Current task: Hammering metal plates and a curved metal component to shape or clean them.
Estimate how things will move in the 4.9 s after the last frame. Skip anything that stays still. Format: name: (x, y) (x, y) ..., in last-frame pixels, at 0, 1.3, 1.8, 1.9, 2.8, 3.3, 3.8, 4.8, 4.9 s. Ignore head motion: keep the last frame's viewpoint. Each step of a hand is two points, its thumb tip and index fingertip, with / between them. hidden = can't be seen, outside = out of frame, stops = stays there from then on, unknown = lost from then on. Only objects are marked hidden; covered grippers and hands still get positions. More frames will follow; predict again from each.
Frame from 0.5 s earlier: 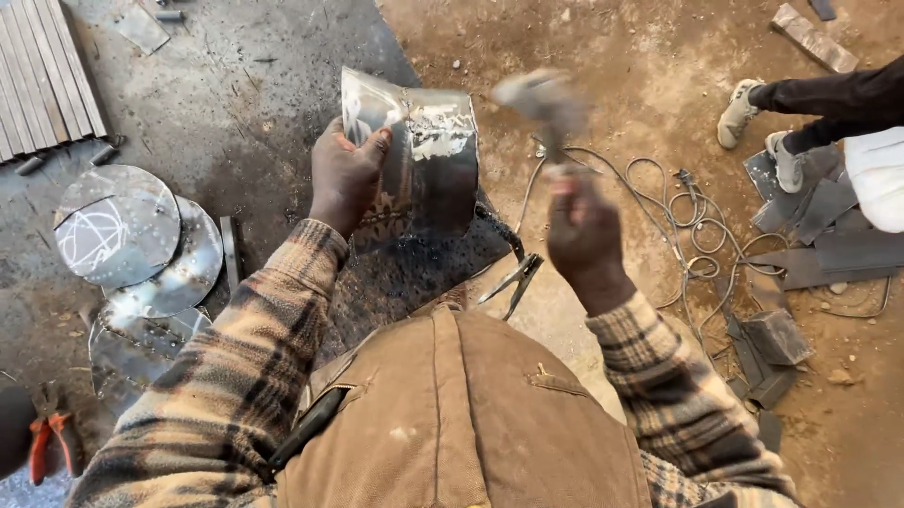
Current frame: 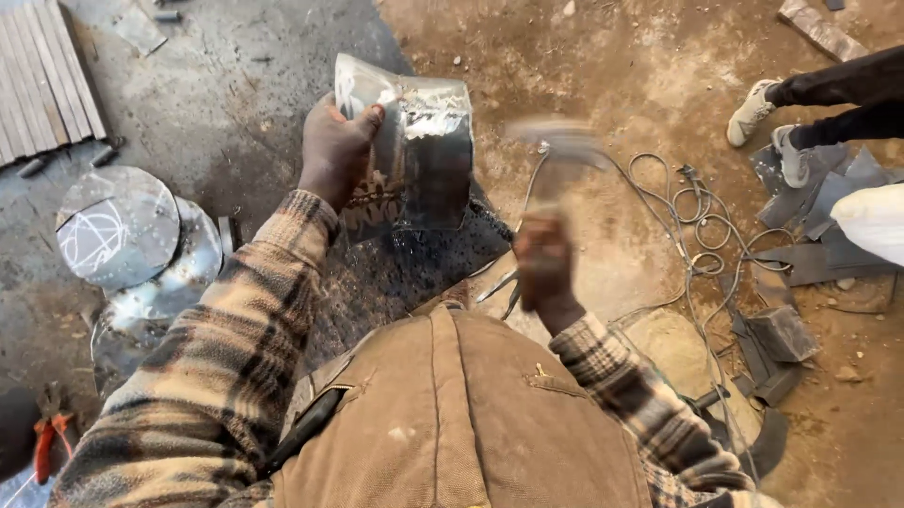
claw hammer: (551, 181) (505, 195) (518, 185) (558, 173) (604, 192) (579, 185) (510, 187) (557, 227) (569, 206)
left hand: (383, 107)/(370, 105) (380, 103)/(362, 110) (391, 108)/(370, 113) (386, 108)/(367, 114) (371, 99)/(359, 96) (373, 101)/(359, 89) (385, 97)/(369, 99) (380, 117)/(358, 128) (373, 132)/(348, 140)
right hand: (579, 222)/(561, 229) (514, 219)/(524, 218) (518, 218)/(533, 233) (556, 210)/(545, 208) (574, 226)/(553, 236) (580, 218)/(556, 212) (518, 212)/(533, 219) (566, 246)/(544, 260) (579, 228)/(553, 240)

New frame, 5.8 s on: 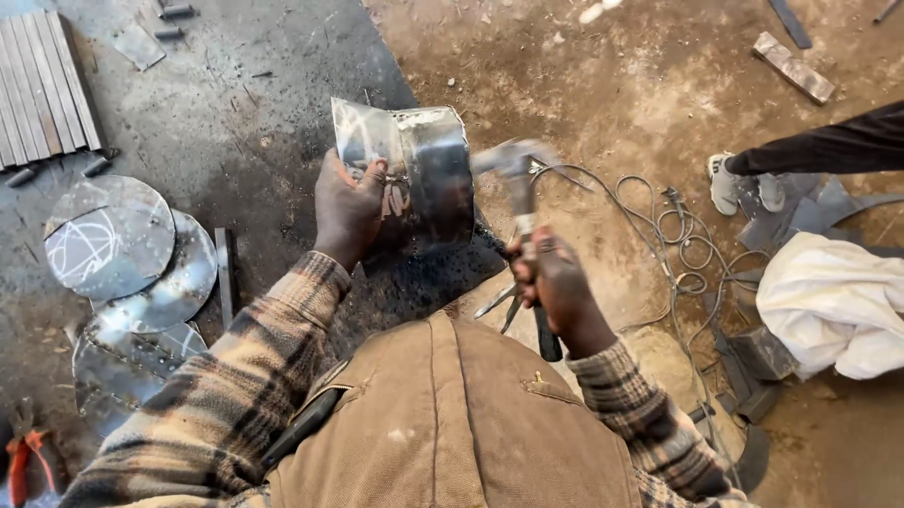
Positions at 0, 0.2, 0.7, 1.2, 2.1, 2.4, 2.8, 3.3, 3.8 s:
curved welded metal component: (411, 178) (408, 174) (386, 177) (393, 177) (388, 190) (388, 194) (399, 182) (396, 192) (400, 191)
claw hammer: (525, 219) (595, 212) (485, 235) (529, 198) (517, 270) (498, 309) (607, 260) (575, 214) (570, 226)
left hand: (380, 154)/(356, 151) (379, 161)/(359, 159) (371, 167)/(355, 163) (371, 175)/(355, 168) (383, 190)/(362, 185) (374, 133)/(362, 134) (378, 153)/(352, 150) (373, 172)/(351, 171) (378, 181)/(357, 170)
right hand: (538, 226)/(507, 250) (601, 242)/(557, 236) (492, 246)/(479, 283) (528, 226)/(496, 239) (527, 292)/(498, 293) (509, 330)/(481, 332) (580, 278)/(573, 267) (526, 235)/(560, 192) (538, 258)/(566, 242)

